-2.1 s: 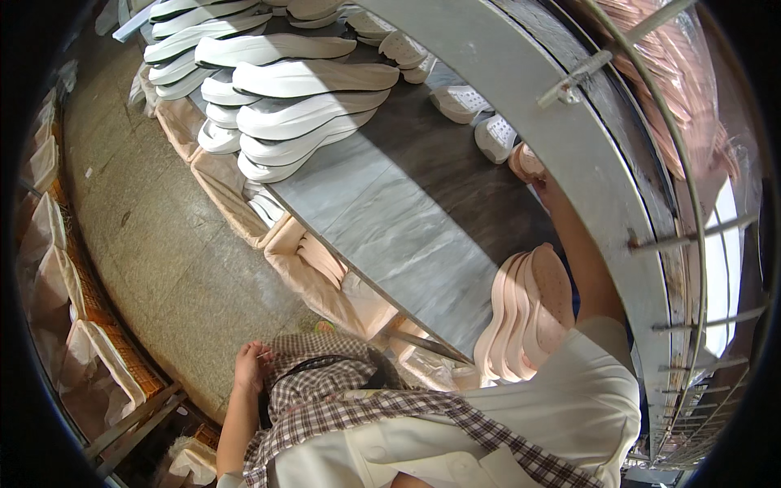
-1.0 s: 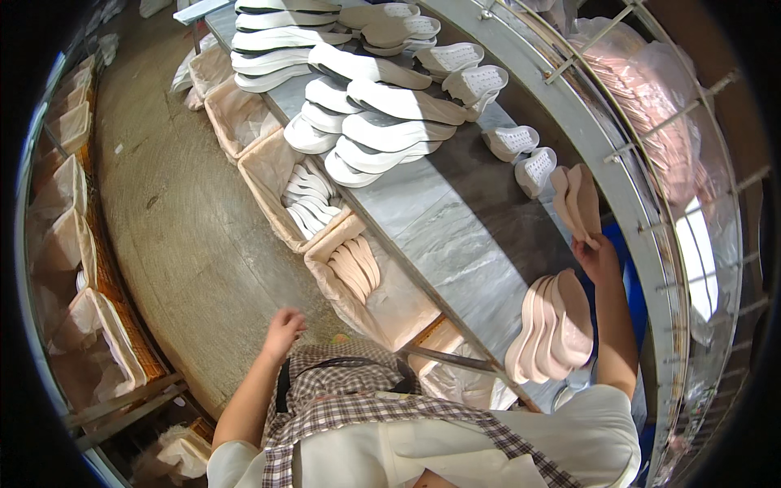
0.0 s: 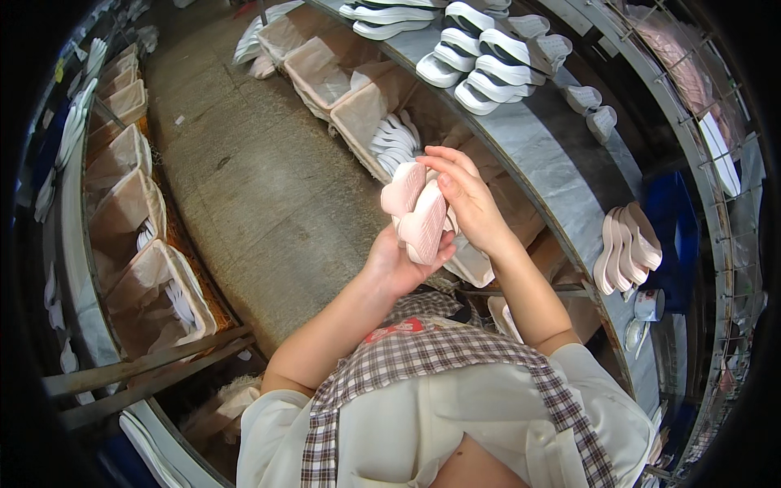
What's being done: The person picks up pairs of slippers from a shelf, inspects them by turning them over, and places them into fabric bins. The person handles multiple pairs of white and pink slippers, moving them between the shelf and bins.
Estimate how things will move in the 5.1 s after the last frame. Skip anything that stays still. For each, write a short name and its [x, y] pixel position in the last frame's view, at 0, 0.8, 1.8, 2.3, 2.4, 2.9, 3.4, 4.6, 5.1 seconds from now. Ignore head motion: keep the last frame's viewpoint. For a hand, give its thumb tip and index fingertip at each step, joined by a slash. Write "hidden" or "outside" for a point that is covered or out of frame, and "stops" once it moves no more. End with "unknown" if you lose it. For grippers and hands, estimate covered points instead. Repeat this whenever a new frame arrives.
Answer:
pink perforated slipper sole: [404, 195] [398, 202] [352, 185] [383, 188] [394, 194] [414, 206] [402, 212] [424, 195] [427, 197]
pink perforated slipper sole: [426, 222] [440, 221] [406, 153] [424, 121] [428, 125] [449, 145] [471, 219] [475, 241] [478, 244]
left hand: [408, 210]/[435, 209] [394, 208]/[422, 205] [359, 189]/[372, 156] [389, 222]/[379, 165] [389, 224]/[382, 169] [399, 233]/[399, 182] [393, 181]/[423, 177] [386, 169]/[421, 166] unknown
right hand: [441, 179]/[423, 164] [456, 178]/[431, 163] [446, 213]/[419, 173] [420, 262]/[429, 169] [423, 260]/[432, 174] [434, 272]/[444, 188] [478, 203]/[450, 194] [503, 207]/[458, 191] [505, 208]/[459, 193]

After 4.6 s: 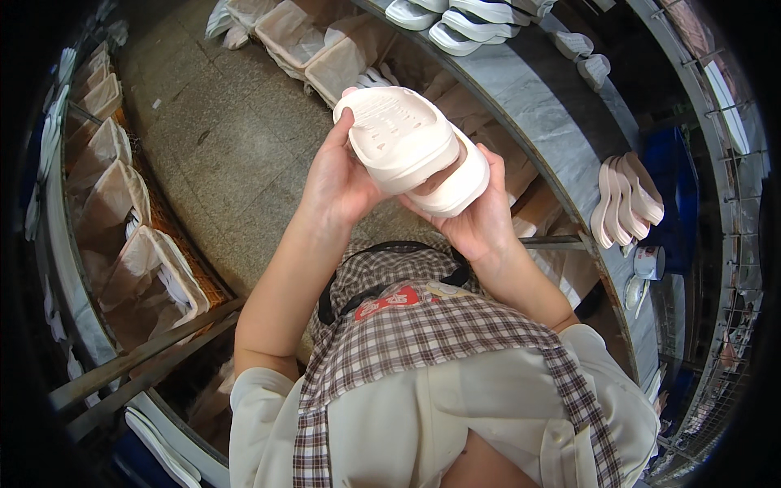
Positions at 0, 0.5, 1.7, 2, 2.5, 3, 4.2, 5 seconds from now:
pink perforated slipper sole: [393, 134] [395, 136] [361, 132] [370, 137] [434, 123] [468, 139] [638, 161] [674, 145]
pink perforated slipper sole: [451, 181] [453, 183] [425, 128] [437, 136] [533, 145] [588, 154] stops
stack of pink slipper soles: [626, 200] [626, 200] [626, 200] [626, 200] [626, 200] [626, 200] [623, 226] [640, 263]
right hand: [484, 143]/[431, 128] [486, 144]/[433, 130] [458, 220]/[435, 163] [464, 223]/[446, 169] [546, 180]/[540, 162] [585, 185]/[593, 180] [625, 260]/[615, 242] [644, 320]/[638, 283]

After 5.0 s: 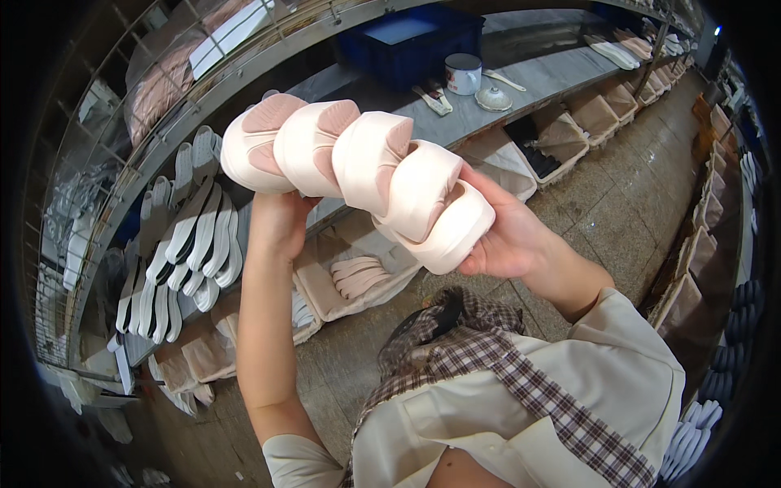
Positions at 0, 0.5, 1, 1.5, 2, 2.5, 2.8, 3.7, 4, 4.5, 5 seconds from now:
pink perforated slipper sole: [260, 144] [183, 250] [231, 380] [355, 361] [356, 277] [362, 250] [371, 270] [374, 259] [382, 261] [375, 261] [375, 261]
stack of pink slipper soles: [388, 181] [276, 320] [208, 390] [316, 351] [313, 301] [332, 273] [349, 266] [337, 278] [335, 281] [342, 275] [342, 262]
left hand: [292, 148]/[304, 138] [212, 251]/[222, 225] [239, 360]/[205, 343] [332, 371]/[312, 366] [362, 297]/[343, 286] [372, 250]/[363, 257] [384, 244]/[376, 254] [410, 289]/[402, 292] [409, 286]/[402, 288] [413, 285]/[407, 285] [414, 275]/[408, 274]
right hand: [466, 163]/[413, 181] [388, 201]/[341, 237] [311, 286]/[299, 315] [350, 321]/[363, 338] [364, 257]/[370, 264] [356, 226]/[361, 222] [376, 233]/[364, 221] [376, 246]/[361, 238] [382, 259]/[360, 252] [354, 231]/[358, 217] [371, 195]/[366, 188]

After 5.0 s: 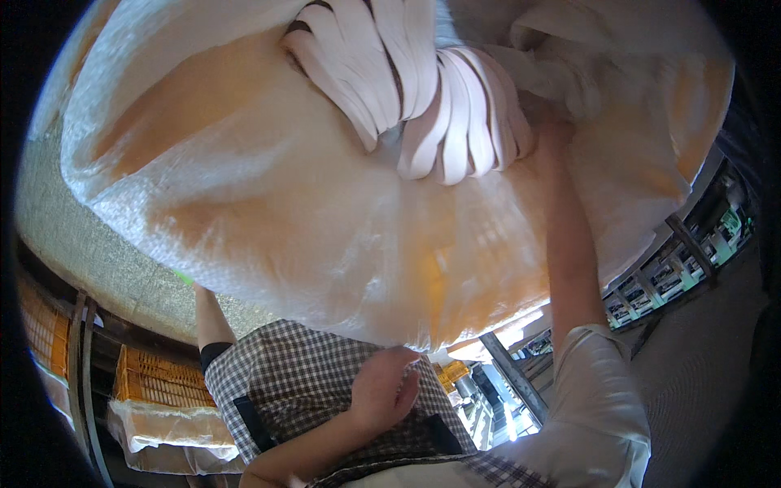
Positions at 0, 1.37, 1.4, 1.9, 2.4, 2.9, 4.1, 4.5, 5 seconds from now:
left hand: [417, 374]/[416, 355] outside unknown

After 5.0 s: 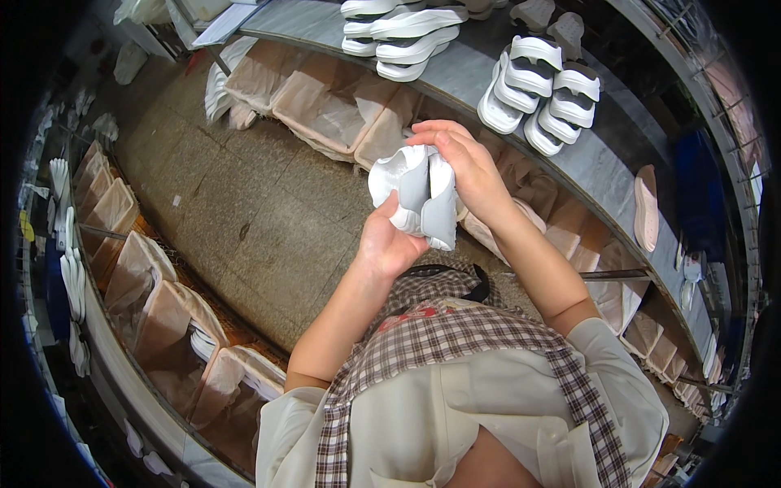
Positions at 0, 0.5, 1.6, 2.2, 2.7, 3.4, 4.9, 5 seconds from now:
white slipper sole with grey tread: [400, 187] [401, 192] [362, 178] [365, 193] [390, 194] [386, 242] [461, 203] [469, 210]
white slipper sole with grey tread: [441, 201] [437, 203] [409, 128] [408, 174] [402, 147] [420, 198] [480, 243] [484, 249]
left hand: [394, 192]/[421, 179] [410, 187]/[449, 181] [373, 191]/[379, 153] [374, 168]/[400, 162] [396, 213]/[353, 164] [393, 206]/[375, 167] [485, 211]/[504, 196] [492, 206]/[510, 196]
right hand: [440, 135]/[414, 145] [436, 127]/[419, 149] [408, 235]/[410, 164] [438, 180]/[411, 166] [415, 241]/[451, 140] [407, 234]/[443, 157] [461, 268]/[481, 255] [461, 269]/[478, 252]

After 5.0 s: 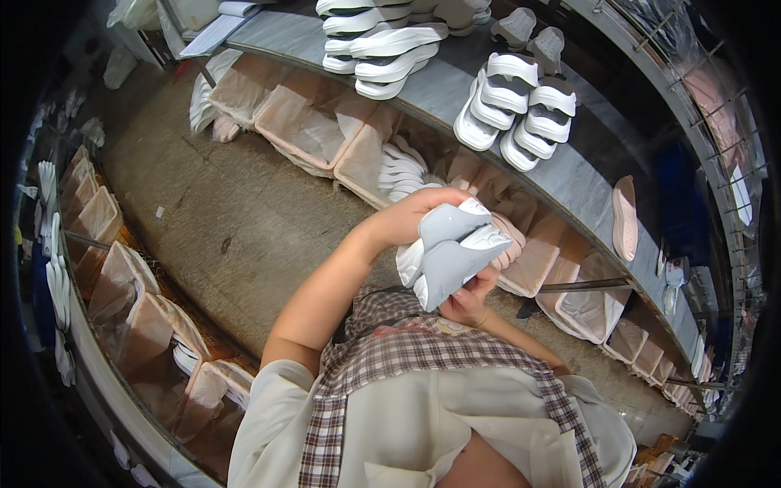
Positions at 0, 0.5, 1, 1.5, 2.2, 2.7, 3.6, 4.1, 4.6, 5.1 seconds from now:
white slipper sole with grey tread: [442, 227] [449, 232] [366, 205] [410, 211] [426, 202] [518, 237] [586, 306] [605, 341] [625, 333] [626, 323]
white slipper sole with grey tread: [459, 265] [463, 269] [407, 198] [601, 189] [575, 170] stops
left hand: [465, 224]/[483, 213] [470, 224]/[487, 216] [411, 177]/[438, 168] [389, 166]/[422, 162] [431, 187]/[441, 182] [514, 207]/[523, 204] [566, 319]/[575, 293] [601, 350]/[607, 335] [622, 343]/[626, 328] [623, 333]/[626, 319]
right hand: [436, 285]/[453, 268] [436, 281]/[457, 265] [441, 257]/[453, 201] [623, 197]/[604, 173] [588, 182]/[595, 175] [529, 257]/[534, 221] [604, 317]/[607, 283] [655, 292]/[658, 285] [656, 257]/[656, 252] [692, 276]/[691, 272]

